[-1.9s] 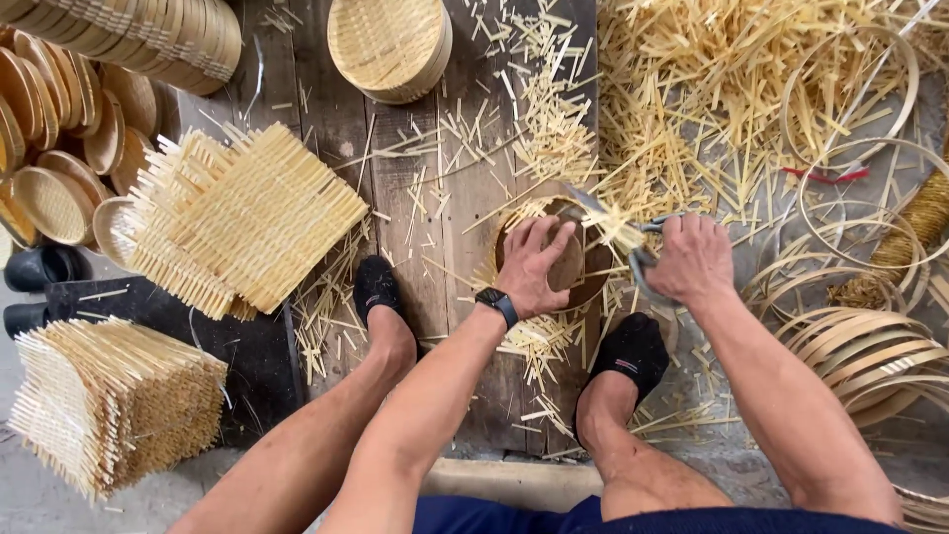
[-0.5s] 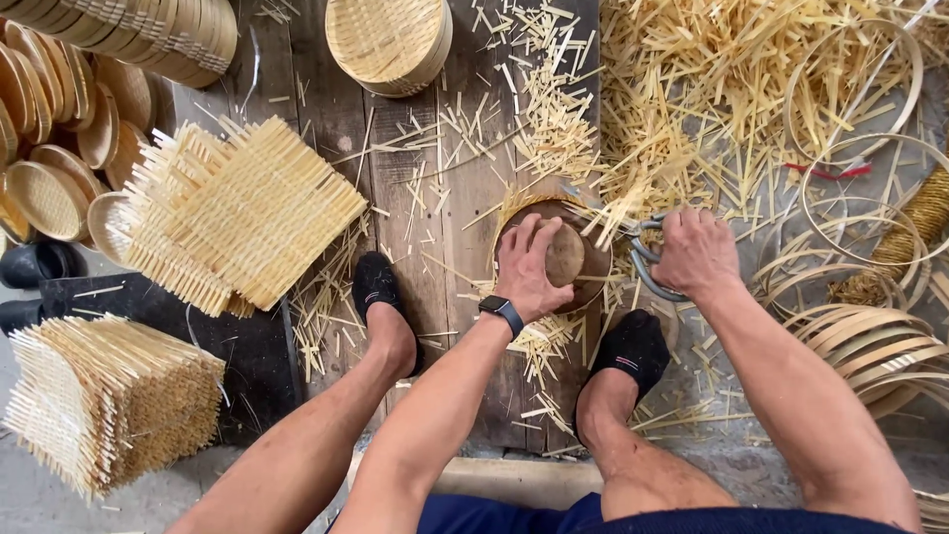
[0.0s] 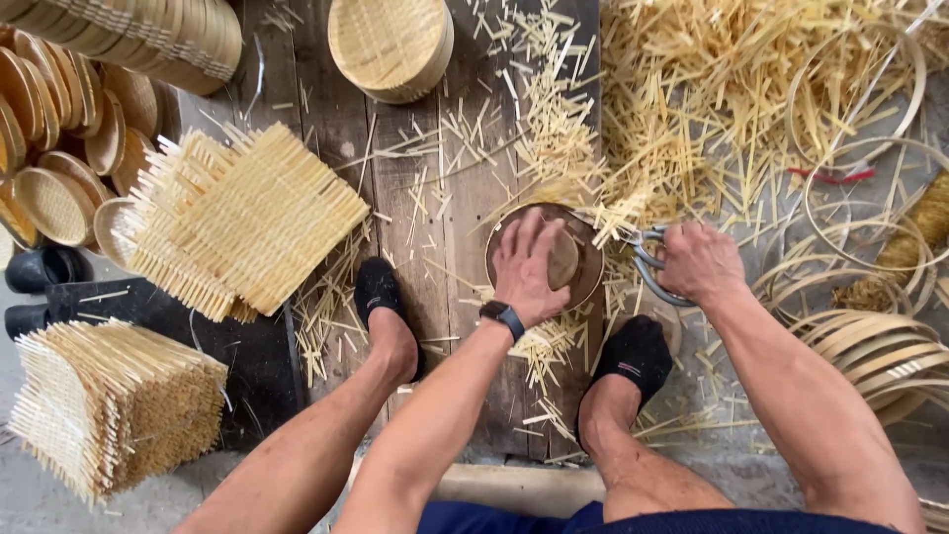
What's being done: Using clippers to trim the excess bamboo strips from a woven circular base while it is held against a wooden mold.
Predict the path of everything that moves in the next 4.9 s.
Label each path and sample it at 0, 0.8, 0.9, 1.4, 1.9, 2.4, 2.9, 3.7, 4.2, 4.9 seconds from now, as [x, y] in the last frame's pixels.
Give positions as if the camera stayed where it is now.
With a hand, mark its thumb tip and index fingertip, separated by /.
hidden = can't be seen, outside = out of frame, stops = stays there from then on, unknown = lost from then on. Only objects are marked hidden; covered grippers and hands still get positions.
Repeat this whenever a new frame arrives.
large metal scissors: [638, 245] [633, 237] [641, 239] [676, 208] [704, 205] stops
round wooden mold: [549, 258] [548, 255] [545, 256] [548, 259] [552, 266] [553, 266] [553, 262] [593, 258] [665, 275] [657, 310]
round woven bamboo tray: [543, 208] [539, 204] [539, 203] [548, 205] [550, 306] [554, 265] [552, 269] [579, 227] [525, 247] [411, 33]
left hand: [572, 290]/[559, 219] [568, 288]/[568, 226] [563, 290]/[568, 227] [566, 289]/[573, 226] [574, 208]/[566, 205] [504, 238]/[499, 233] [499, 262]/[508, 264] [557, 255]/[555, 232] [469, 211]/[473, 222] [426, 123]/[439, 104]
right hand: [660, 254]/[676, 243] [655, 262]/[674, 240] [659, 255]/[677, 252] [675, 238]/[707, 238] [599, 251]/[604, 250] [604, 276]/[602, 276] [602, 283]/[597, 285] [559, 282]/[614, 240] [697, 297]/[676, 264] [687, 329]/[676, 292]

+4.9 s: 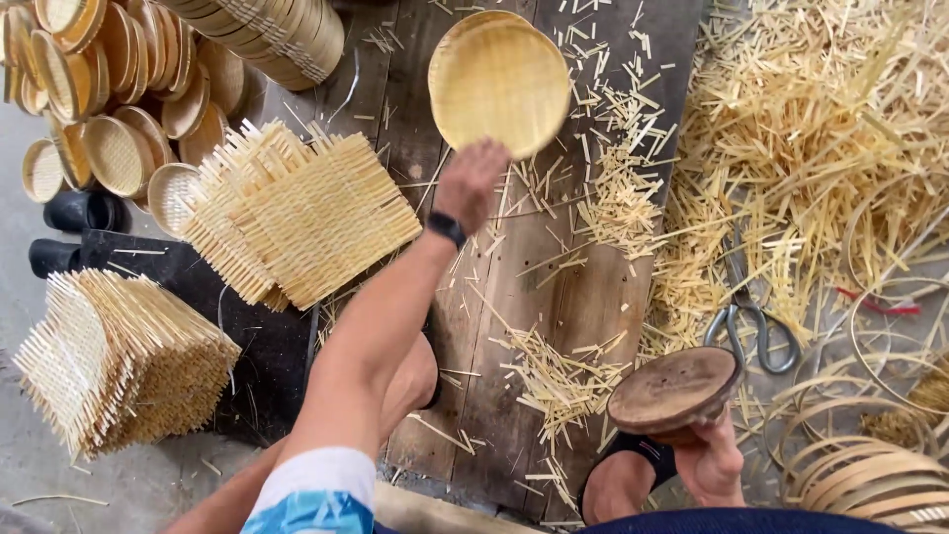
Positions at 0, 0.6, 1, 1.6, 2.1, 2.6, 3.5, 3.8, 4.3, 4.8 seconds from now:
round wooden mold: [673, 393] [659, 394] [572, 307] [567, 293] [567, 293] [567, 293] hidden hidden hidden hidden
round woven bamboo tray: [501, 89] [475, 64] stops
woven bamboo mat: [329, 218] [329, 218] [329, 218] [314, 206] [236, 138] [283, 183] [569, 296] [578, 291] [576, 303] [576, 303]
thin bamboo hoop: [912, 344] [912, 344] [912, 344] [912, 344] [912, 344] [912, 344] [912, 344] [912, 344] [869, 277] [641, 374]
left hand: [492, 169]/[509, 155] [497, 136]/[496, 105] [530, 275]/[532, 260] [351, 273]/[323, 213] [230, 187]/[229, 174] [248, 223]/[251, 211] [501, 287]/[492, 279] [523, 284]/[514, 268] [552, 253]/[541, 217] [581, 280]/[598, 289]
right hand: [702, 420]/[695, 381] [688, 422]/[690, 373] [650, 326]/[620, 312] [629, 354]/[619, 351] [624, 357]/[616, 351] [638, 354]/[626, 349] [618, 316]/[623, 304] [730, 310]/[762, 299] [894, 363]/[882, 354] [647, 297]/[659, 276]

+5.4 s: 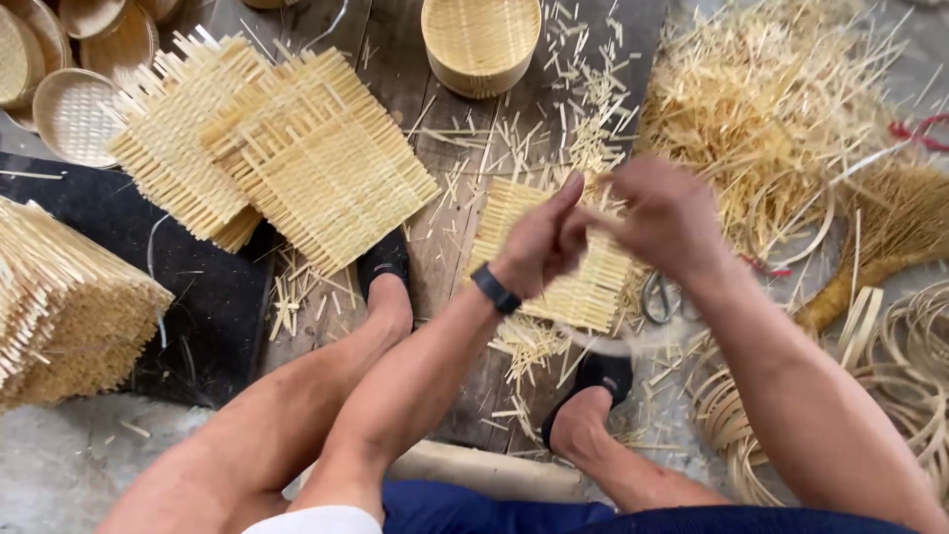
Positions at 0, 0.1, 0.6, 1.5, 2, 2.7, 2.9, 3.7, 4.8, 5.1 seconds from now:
woven bamboo mat: [556, 264] [556, 264] [556, 264] [556, 264] [556, 264] [556, 264] [556, 264] [587, 250] [549, 268] [527, 277]
thin bamboo hoop: [615, 285] [604, 218] [580, 244] [553, 235] [548, 255] [546, 262] [544, 261] [573, 252] [553, 262] [530, 275]
left hand: [559, 177]/[566, 226] [526, 163]/[544, 183] [531, 166]/[519, 195] [500, 208]/[498, 199] [492, 240]/[488, 230] [488, 252]/[484, 242] [488, 252]/[483, 243] [560, 217]/[567, 217] [530, 200]/[518, 182] [479, 236]/[472, 243]
right hand: [581, 211]/[604, 191] [700, 137]/[669, 163] [660, 206]/[659, 247] [607, 256]/[614, 241] [598, 271]/[605, 264] [598, 272]/[605, 268] [595, 273]/[605, 271] [511, 296]/[524, 253] [537, 209]/[539, 219] [510, 212]/[531, 233]

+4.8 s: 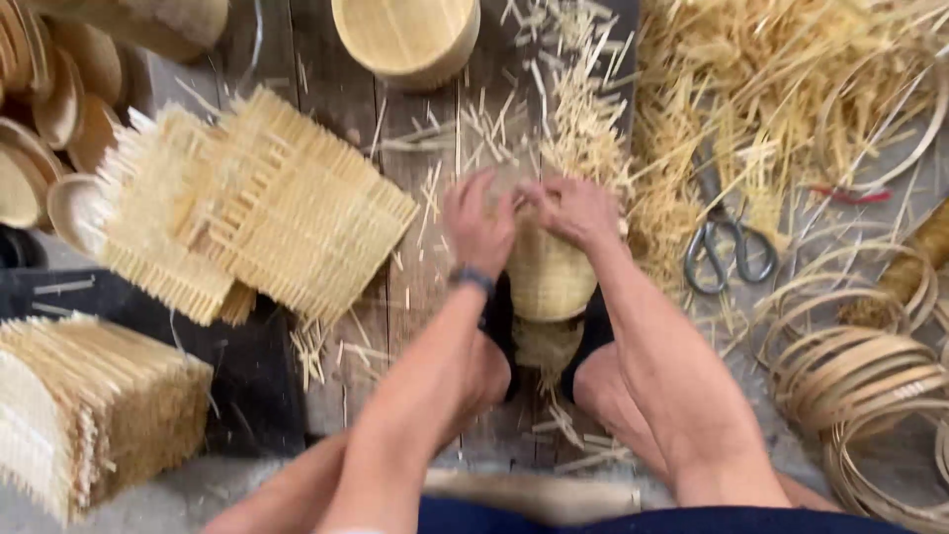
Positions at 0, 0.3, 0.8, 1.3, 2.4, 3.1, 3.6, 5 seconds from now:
large metal scissors: [719, 225] [719, 225] [719, 225] [703, 223] [657, 261] [643, 246] [648, 241] [629, 232]
round wooden mold: hidden hidden hidden [564, 228] [568, 252] [562, 257] [559, 246] [547, 249]
woven bamboo mat: [552, 260] [539, 267] [556, 253] [611, 198] [581, 206] [552, 210] [556, 198] [547, 192]
left hand: [511, 192]/[494, 174] [482, 231]/[479, 238] [551, 232]/[536, 200] [532, 277]/[541, 250] [581, 297]/[588, 222] [564, 290]/[577, 216] [594, 287]/[557, 218] [574, 279]/[538, 215]
right hand: [528, 194]/[540, 199] [497, 205]/[535, 217] [800, 252]/[830, 243] [705, 263]/[740, 239] [647, 291]/[686, 262] [668, 252]/[685, 252] [659, 256]/[690, 251] [629, 249]/[671, 236]

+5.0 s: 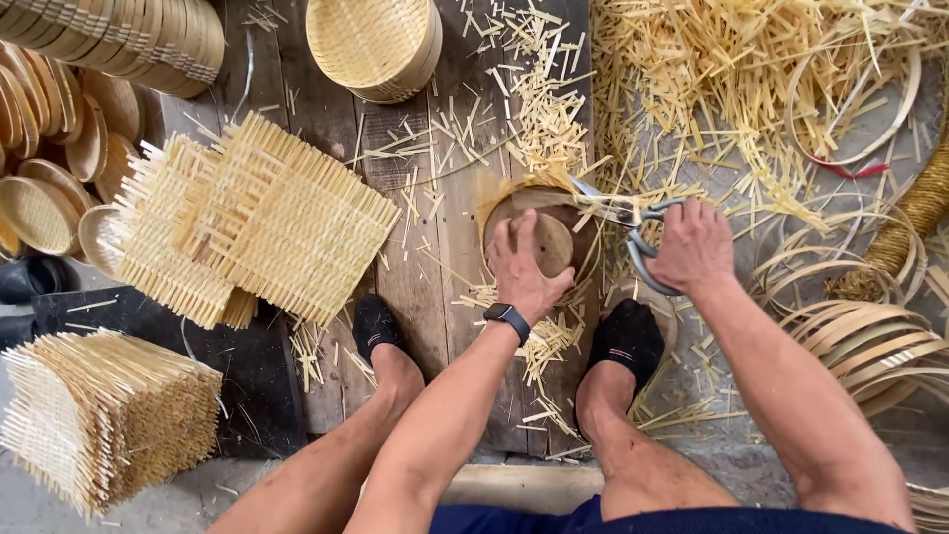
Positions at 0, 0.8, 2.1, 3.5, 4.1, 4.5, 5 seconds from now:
large metal scissors: [635, 223] [638, 234] [683, 213] [707, 229] stops
round wooden mold: [543, 243] [534, 243] [551, 247] [550, 255] [554, 247] [593, 255] [662, 266]
woven bamboo mat: [540, 187] [533, 193] [558, 197] [550, 259] [553, 253] [573, 234] [536, 246]
left hand: [571, 273]/[529, 210] [564, 271]/[528, 206] [557, 259]/[551, 197] [505, 239]/[499, 237] [527, 284]/[530, 282] [553, 252]/[546, 226] [487, 208]/[486, 217]
right hand: [635, 241]/[682, 225] [646, 248]/[682, 231] [713, 241]/[719, 241] [606, 269]/[610, 269] [598, 283]/[598, 287] [561, 277]/[613, 234] [704, 282]/[669, 249]

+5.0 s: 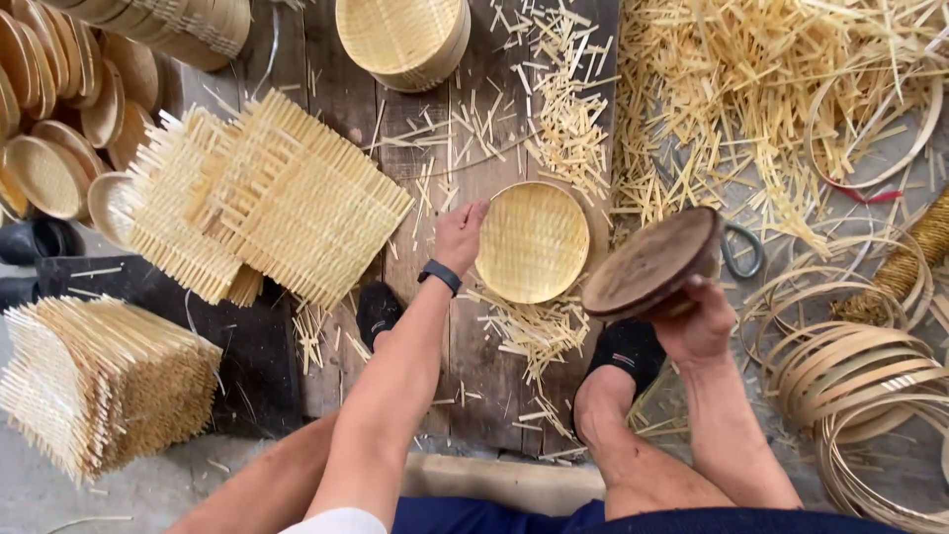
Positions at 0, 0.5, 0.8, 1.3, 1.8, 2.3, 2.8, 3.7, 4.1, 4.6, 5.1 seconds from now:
round wooden mold: [652, 267] [697, 282] [707, 296] [678, 306] [664, 314] [594, 269] [567, 249] hidden hidden hidden hidden
woven bamboo mat: [531, 242] [554, 169] [409, 8] [415, 17] stops
woven bamboo mat: [305, 199] [305, 199] [305, 199] [305, 199] [305, 199] [305, 199] [306, 204] [563, 250] [565, 242] stops
thin bamboo hoop: [875, 119] [875, 119] [875, 119] [875, 119] [875, 119] [875, 119] [875, 119] [875, 119] [875, 119] [919, 122] [939, 168]
left hand: [484, 203]/[483, 212] [530, 233]/[548, 215] [414, 85]/[431, 63] [420, 90]/[433, 68] [423, 89]/[435, 64] [535, 215]/[530, 228] [369, 267]/[344, 223] [493, 251]/[469, 233] [506, 244]/[500, 236] [457, 239]/[425, 219] [699, 304]/[732, 251]
right hand: [692, 281]/[660, 249] [725, 294]/[708, 253] [745, 306]/[723, 273] [712, 308]/[692, 281] [694, 316]/[679, 289] [646, 250]/[608, 235] [621, 292]/[613, 291] [612, 259]/[625, 247] [670, 232]/[685, 222] [852, 173]/[851, 169] outside

